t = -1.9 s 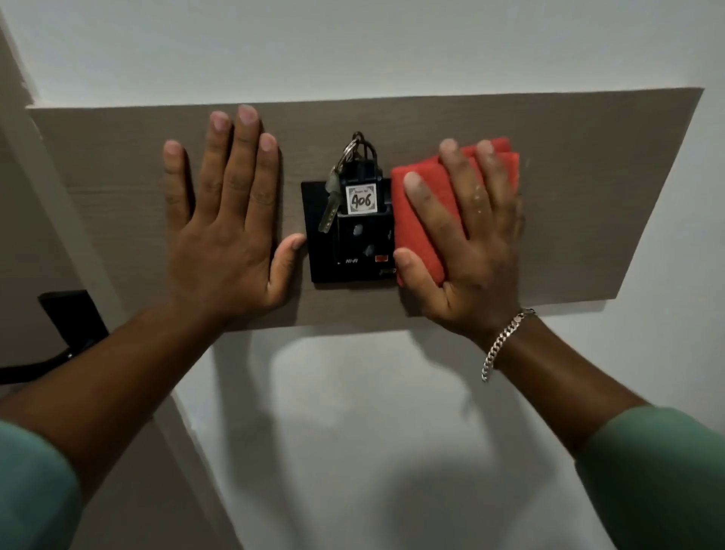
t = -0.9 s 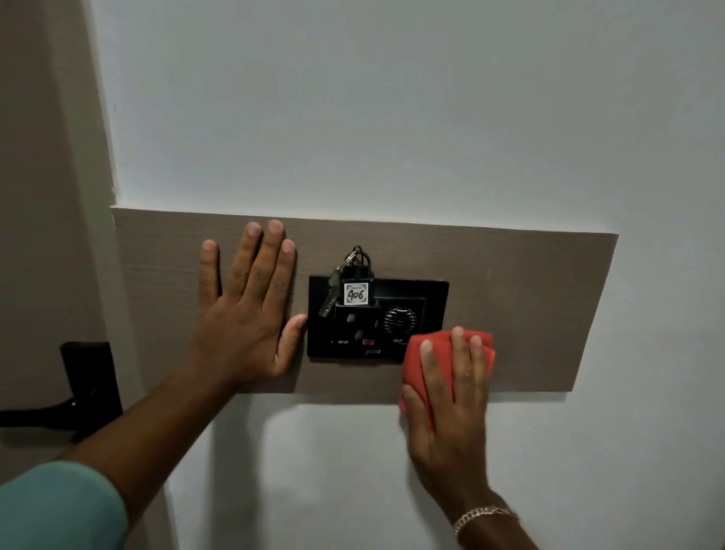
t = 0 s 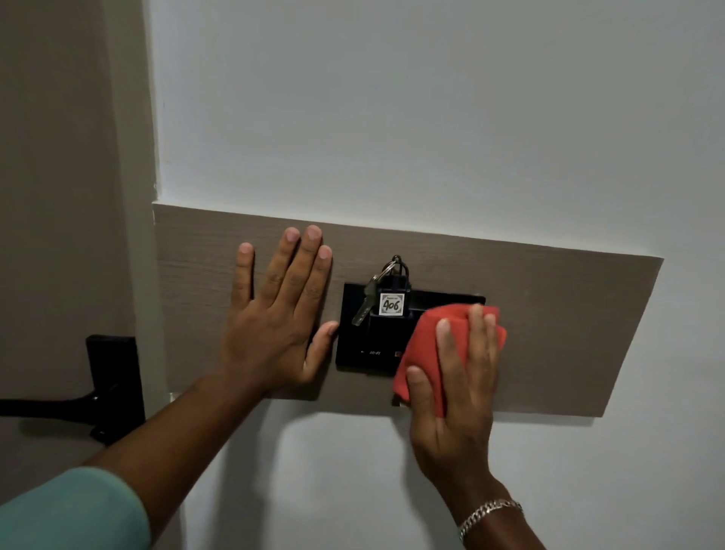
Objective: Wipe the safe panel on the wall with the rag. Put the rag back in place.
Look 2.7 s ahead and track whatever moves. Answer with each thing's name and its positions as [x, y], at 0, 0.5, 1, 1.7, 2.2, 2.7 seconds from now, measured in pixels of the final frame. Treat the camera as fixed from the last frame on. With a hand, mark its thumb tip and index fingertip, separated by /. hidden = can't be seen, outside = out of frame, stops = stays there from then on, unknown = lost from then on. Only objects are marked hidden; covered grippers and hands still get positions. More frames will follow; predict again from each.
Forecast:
red rag: [446, 354] [426, 323] [446, 344] [477, 496] outside outside
left hand: [331, 313]/[318, 243] [329, 312]/[317, 244] [322, 315]/[309, 245] [479, 466]/[477, 454] outside outside
right hand: [416, 364]/[449, 315] [378, 332]/[412, 280] [399, 366]/[423, 309] [464, 527]/[498, 433] outside outside

